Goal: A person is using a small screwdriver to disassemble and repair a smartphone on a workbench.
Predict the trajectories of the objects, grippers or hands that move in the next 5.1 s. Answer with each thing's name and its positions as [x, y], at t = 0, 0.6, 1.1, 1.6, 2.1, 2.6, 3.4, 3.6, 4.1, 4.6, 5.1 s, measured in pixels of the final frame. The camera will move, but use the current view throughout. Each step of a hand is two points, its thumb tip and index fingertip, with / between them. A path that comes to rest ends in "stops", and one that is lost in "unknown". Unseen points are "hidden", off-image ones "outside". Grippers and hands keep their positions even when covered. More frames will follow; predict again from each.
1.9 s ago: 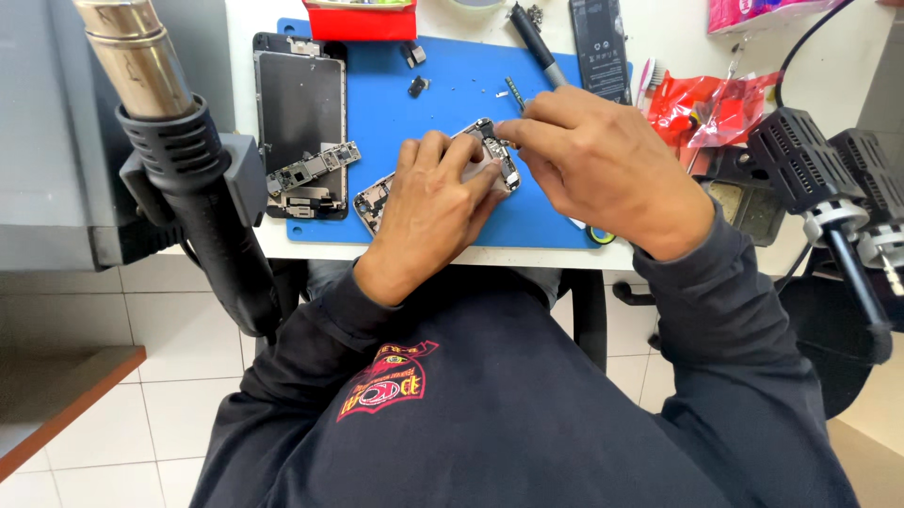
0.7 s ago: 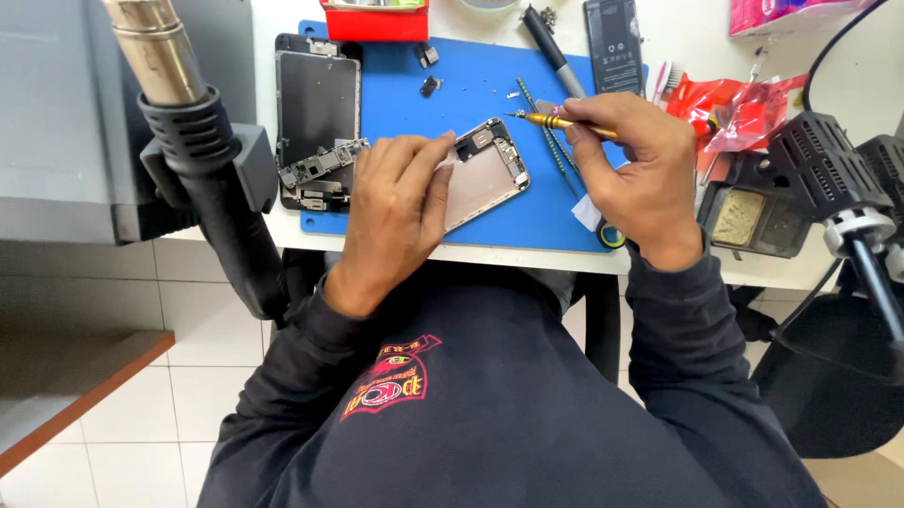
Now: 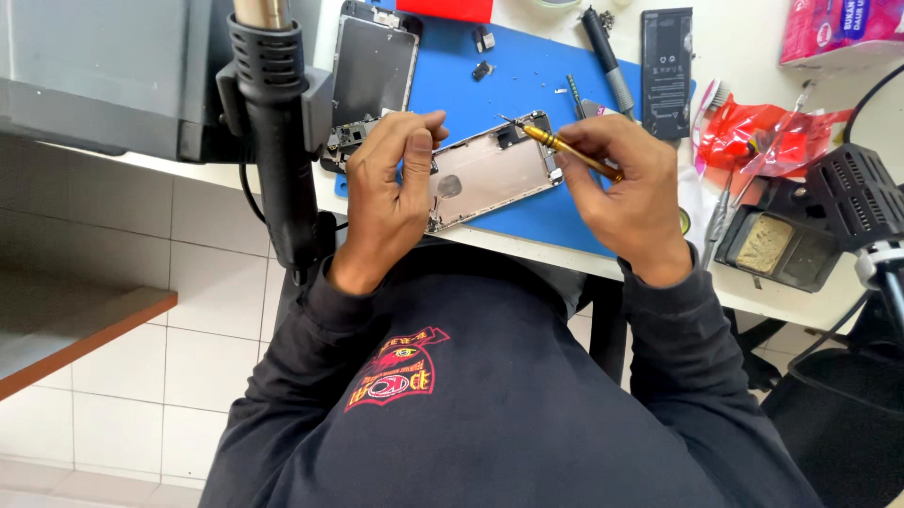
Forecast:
gold precision screwdriver: [561, 147] [496, 162] [493, 154] [516, 171] [575, 106] [536, 44] [507, 36] [513, 38] [523, 101] [501, 111] [498, 105]
open phone back housing: [479, 174] [478, 173] [482, 169] [507, 179] [521, 175] stops
small phone camera module: [483, 40] [483, 40] [483, 40] [483, 40] [483, 40] [483, 40] [488, 40] [495, 42] [481, 126] [464, 132] [460, 134]
left hand: [420, 133]/[448, 120] [389, 153]/[413, 145] [396, 152]/[414, 137] [417, 142]/[431, 124] [447, 138]/[458, 119] [462, 136]/[472, 119] [446, 138]/[457, 120] [449, 137]/[458, 117] [453, 129]/[458, 109] [459, 131]/[461, 142] [449, 139]/[455, 151]
right hand: [562, 146]/[563, 132] [505, 213]/[498, 126] [499, 212]/[497, 130] [510, 223]/[536, 154] [551, 113]/[540, 103] [519, 46]/[530, 65] [495, 47]/[510, 61] [499, 47]/[514, 56] [503, 131]/[501, 122] [473, 137]/[468, 131] [476, 124]/[468, 122]

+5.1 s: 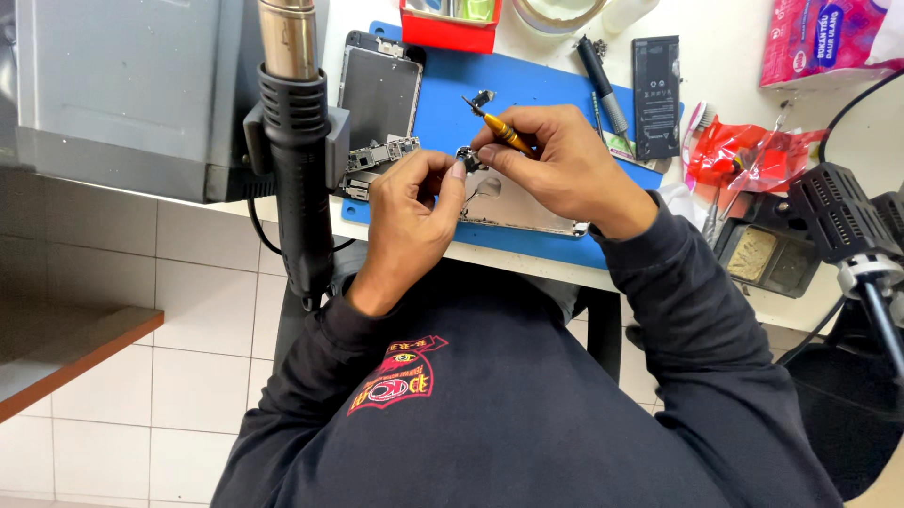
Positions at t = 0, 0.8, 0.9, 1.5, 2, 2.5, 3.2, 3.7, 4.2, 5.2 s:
gold precision screwdriver: [504, 133] [495, 135] [490, 137] [480, 143] [482, 139] [499, 120] [487, 129] stops
left hand: [458, 166]/[463, 177] [443, 162]/[452, 145] [444, 168]/[458, 151] [440, 181]/[451, 173] [441, 184]/[459, 159] [442, 187]/[464, 159] [448, 192]/[463, 163] [449, 193]/[459, 163] [451, 195]/[459, 161] [454, 165]/[458, 168]
right hand: [484, 151]/[475, 149] [488, 154]/[476, 144] [487, 154]/[471, 142] [478, 156]/[473, 144] [470, 152]/[485, 142] [483, 132]/[494, 145] [482, 141]/[474, 140] [469, 146]/[512, 145] [466, 143]/[510, 143] [474, 137]/[502, 146]

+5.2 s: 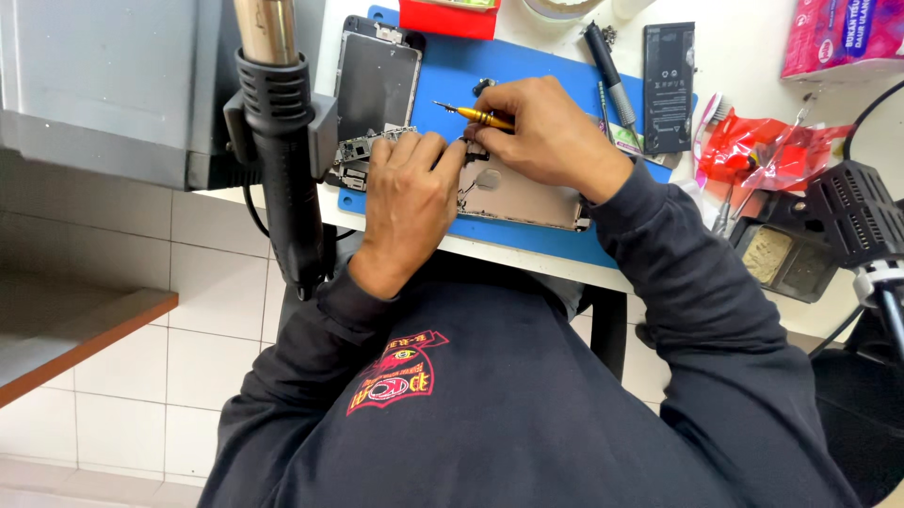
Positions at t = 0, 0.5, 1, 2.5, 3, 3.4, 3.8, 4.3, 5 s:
gold precision screwdriver: [482, 117] [486, 115] [493, 126] [526, 84] [504, 78] [499, 79] [534, 95] [511, 78] [515, 141]
small metal camera bracket: [486, 85] [486, 85] [486, 85] [486, 85] [483, 87] [484, 86] [491, 85] [484, 107] [472, 143]
small flat black part: [479, 89] [479, 89] [479, 89] [479, 89] [478, 91] [479, 92] [508, 103] [505, 104] [501, 105]
left hand: [450, 157]/[455, 161] [454, 149]/[449, 160] [440, 148]/[448, 162] [454, 173]/[462, 153] [456, 182]/[461, 152] [445, 180]/[452, 151] [446, 169]/[449, 147] [443, 164]/[447, 146] [452, 145]/[463, 140]
right hand: [473, 129]/[501, 139] [475, 128]/[492, 135] [486, 141]/[481, 142] [513, 91]/[519, 111] [499, 86]/[489, 81] [489, 90]/[492, 88] [523, 102]/[524, 109] [498, 84]/[500, 87] [490, 136]/[486, 138]

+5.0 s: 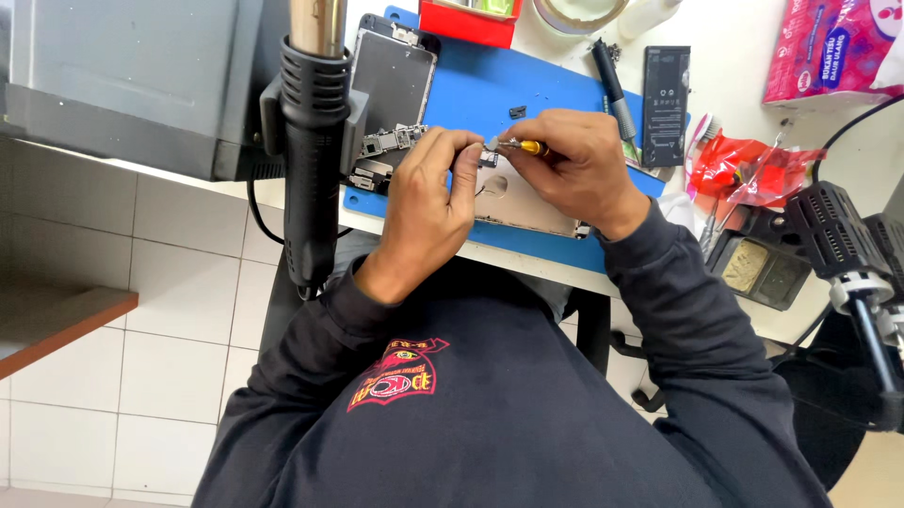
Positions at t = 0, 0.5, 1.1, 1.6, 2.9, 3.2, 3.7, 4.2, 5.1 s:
gold precision screwdriver: [531, 147] [531, 152] [533, 154] [546, 154] [507, 153] [509, 152] [512, 161] [521, 150] [533, 144]
left hand: [474, 147]/[483, 143] [476, 148]/[479, 160] [480, 148]/[487, 164] [486, 151]/[491, 164] [452, 164]/[460, 154] [471, 178]/[466, 148] [490, 181]/[481, 157] [478, 171]/[471, 156] [472, 161]/[464, 155]
right hand: [506, 141]/[504, 143] [502, 151]/[503, 146] [503, 158]/[500, 152] [515, 154]/[513, 151] [501, 153]/[486, 143] [502, 154]/[489, 150] [499, 162]/[489, 157] [501, 152]/[499, 144] [509, 141]/[511, 137]

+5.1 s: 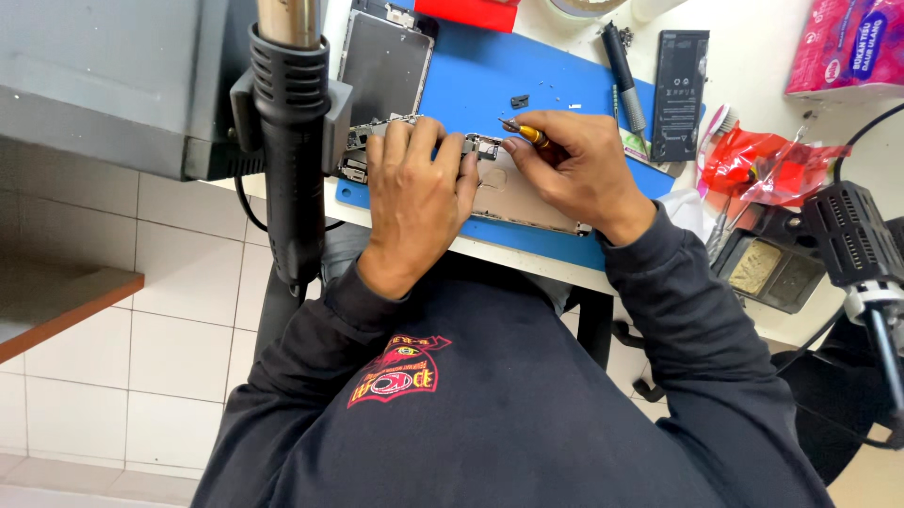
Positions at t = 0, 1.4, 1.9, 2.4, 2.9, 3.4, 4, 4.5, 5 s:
gold precision screwdriver: [534, 135] [492, 164] [493, 158] [492, 156] [492, 154] [491, 154] [487, 152] [488, 146] [490, 153]
left hand: [470, 153]/[462, 146] [463, 172]/[454, 161] [459, 168]/[457, 161] [457, 168]/[452, 173] stops
right hand: [509, 132]/[511, 128] [494, 168]/[471, 151] [499, 165]/[468, 150] [497, 164]/[471, 150] [497, 162]/[471, 150] [494, 159]/[474, 149] [484, 158]/[471, 149] [485, 149]/[468, 143] [490, 150]/[474, 144]

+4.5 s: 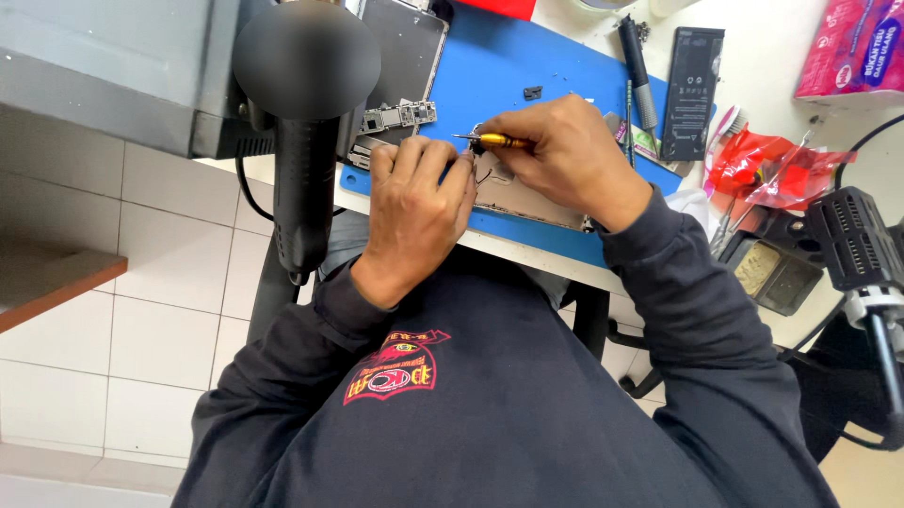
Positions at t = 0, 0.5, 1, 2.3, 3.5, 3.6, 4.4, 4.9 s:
gold precision screwdriver: [499, 140] [499, 147] [508, 165] [512, 160] [544, 136] [552, 133] [528, 143] [524, 165]
small metal camera bracket: hidden hidden hidden hidden [492, 129] [492, 129] [495, 148] [489, 165]
left hand: [467, 163]/[468, 160] [467, 163]/[469, 164] [471, 165]/[485, 143] [479, 150]/[484, 129] [479, 131]/[491, 125] [482, 132]/[491, 124] [495, 143]/[495, 138] [483, 175]/[486, 169]
right hand: [495, 142]/[479, 136] [499, 144]/[484, 137] [510, 166]/[487, 146] [514, 165]/[498, 136] [526, 134]/[519, 126] [528, 131]/[517, 121] [497, 164]/[497, 145] [504, 173]/[497, 167]

